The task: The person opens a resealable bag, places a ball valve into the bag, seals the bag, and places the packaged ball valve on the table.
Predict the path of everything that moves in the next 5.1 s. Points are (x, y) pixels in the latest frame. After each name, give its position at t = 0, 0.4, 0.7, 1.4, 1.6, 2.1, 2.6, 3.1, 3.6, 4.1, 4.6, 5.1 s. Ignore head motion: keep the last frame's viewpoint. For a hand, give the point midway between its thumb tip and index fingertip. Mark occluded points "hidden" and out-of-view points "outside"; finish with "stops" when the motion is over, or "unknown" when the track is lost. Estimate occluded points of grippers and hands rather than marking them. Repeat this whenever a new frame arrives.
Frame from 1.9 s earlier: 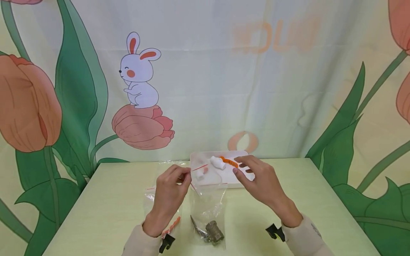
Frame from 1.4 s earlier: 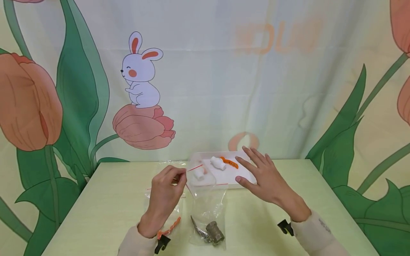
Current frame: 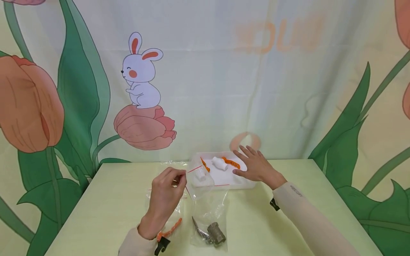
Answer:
white ball valve with orange handle: (224, 164) (224, 164) (224, 164) (224, 164) (224, 164) (224, 163) (224, 164) (226, 166) (225, 166) (229, 168) (231, 160) (233, 154)

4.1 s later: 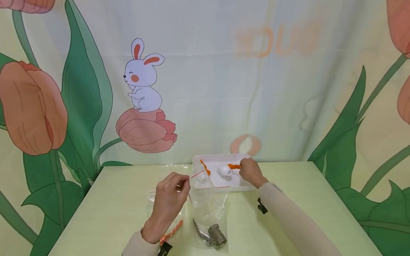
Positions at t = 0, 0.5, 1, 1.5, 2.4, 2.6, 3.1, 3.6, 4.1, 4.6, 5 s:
clear resealable bag with red strip: (202, 180) (203, 179) (204, 178) (206, 176) (211, 174) (213, 173) (214, 176) (215, 180) (216, 182) (216, 183) (216, 185)
white ball valve with orange handle: (229, 170) (230, 162) (233, 156) (236, 153) (241, 156) (237, 161) (226, 175) (222, 181) (220, 183) stops
left hand: (187, 175) (187, 174) (188, 173) (190, 171) (195, 166) (197, 166) (198, 167) (201, 168) (203, 169) (205, 169) (206, 170)
right hand: (232, 165) (235, 157) (239, 152) (246, 148) (256, 151) (251, 153) (237, 165) (228, 169) (222, 171) (217, 172) (215, 172)

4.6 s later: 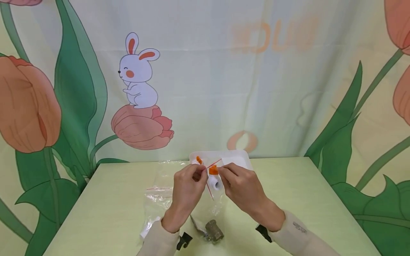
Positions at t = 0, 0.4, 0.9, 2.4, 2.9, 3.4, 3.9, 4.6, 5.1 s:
white ball valve with orange handle: (215, 180) (215, 180) (215, 182) (209, 190) (209, 194) (208, 195) (204, 191) stops
left hand: (202, 166) (203, 167) (205, 165) (202, 160) (204, 160) (199, 159) stops
right hand: (214, 168) (212, 169) (215, 169) (222, 163) (218, 169) (226, 168) (215, 188) (209, 182) (211, 179)

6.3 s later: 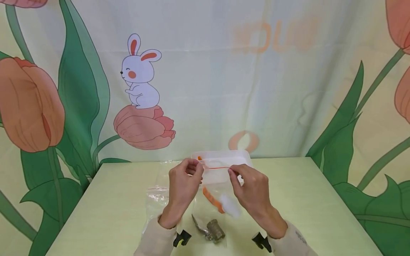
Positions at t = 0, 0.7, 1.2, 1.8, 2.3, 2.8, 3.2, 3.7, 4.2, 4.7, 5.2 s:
left hand: (197, 161) (208, 159) (216, 159) (219, 165) (218, 166) (218, 167) (215, 168) (211, 168) (209, 169) (206, 171) (204, 172)

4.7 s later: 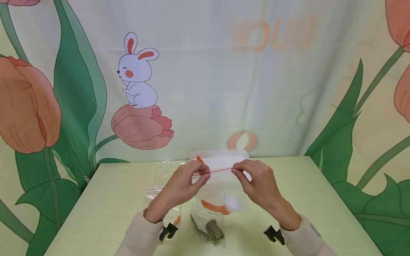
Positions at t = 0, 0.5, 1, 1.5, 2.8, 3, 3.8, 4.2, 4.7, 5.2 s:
clear resealable bag with red strip: (219, 191) (219, 191) (220, 190) (221, 190) (223, 190) (223, 189) (229, 191) (240, 199) (250, 212) (251, 225)
white ball valve with orange handle: (229, 205) (229, 204) (231, 204) (232, 204) (235, 203) (236, 202) (236, 204) (245, 210) (254, 225) (255, 238)
left hand: (204, 171) (202, 172) (201, 172) (199, 173) (194, 176) (194, 175) (204, 174) (215, 181) (222, 195) (221, 202)
right hand: (225, 167) (226, 167) (227, 166) (229, 166) (233, 164) (233, 164) (246, 166) (257, 173) (265, 187) (263, 194)

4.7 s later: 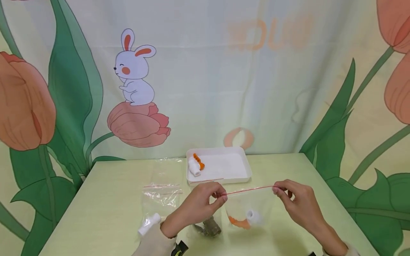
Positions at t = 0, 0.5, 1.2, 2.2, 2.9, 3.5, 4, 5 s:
clear resealable bag with red strip: (247, 208) (247, 220) (245, 210) stops
white ball valve with orange handle: (250, 220) (252, 232) (250, 225) stops
left hand: (219, 191) (218, 198) (218, 186) (212, 175) (206, 167) (188, 157) (179, 155) (179, 164)
right hand: (261, 183) (259, 190) (252, 177) (244, 171) (235, 160) (223, 164) (219, 170) (219, 181)

